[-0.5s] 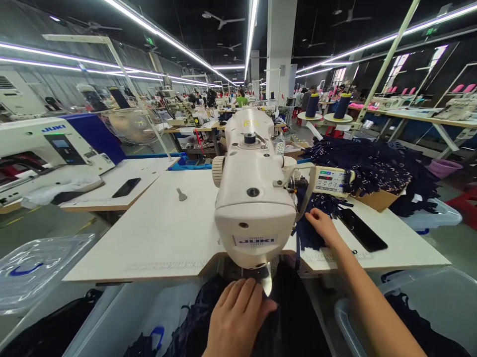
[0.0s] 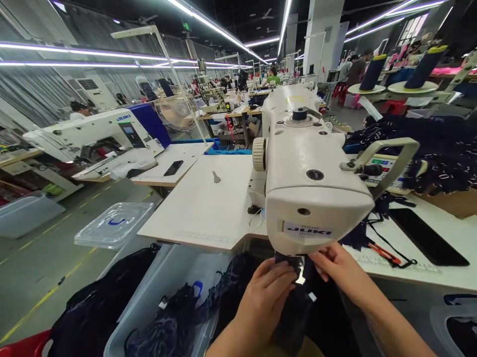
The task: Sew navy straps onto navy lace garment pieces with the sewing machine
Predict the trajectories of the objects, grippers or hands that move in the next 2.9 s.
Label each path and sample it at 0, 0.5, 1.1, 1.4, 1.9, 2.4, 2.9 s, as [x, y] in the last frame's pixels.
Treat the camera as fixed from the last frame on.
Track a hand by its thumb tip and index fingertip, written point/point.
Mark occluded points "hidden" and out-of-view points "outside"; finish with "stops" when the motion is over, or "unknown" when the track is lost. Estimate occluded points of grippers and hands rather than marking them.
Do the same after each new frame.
left hand: [290, 283]/[300, 277] [291, 283]/[302, 279] [292, 286]/[304, 278] [295, 287]/[303, 275] [296, 290]/[302, 272] [296, 282]/[298, 264] [298, 280]/[298, 260]
right hand: [309, 248]/[314, 253] [302, 252]/[305, 251] [302, 253]/[305, 253] [301, 250]/[302, 250] [299, 249]/[296, 244] [295, 243]/[290, 239] [290, 242]/[290, 242]

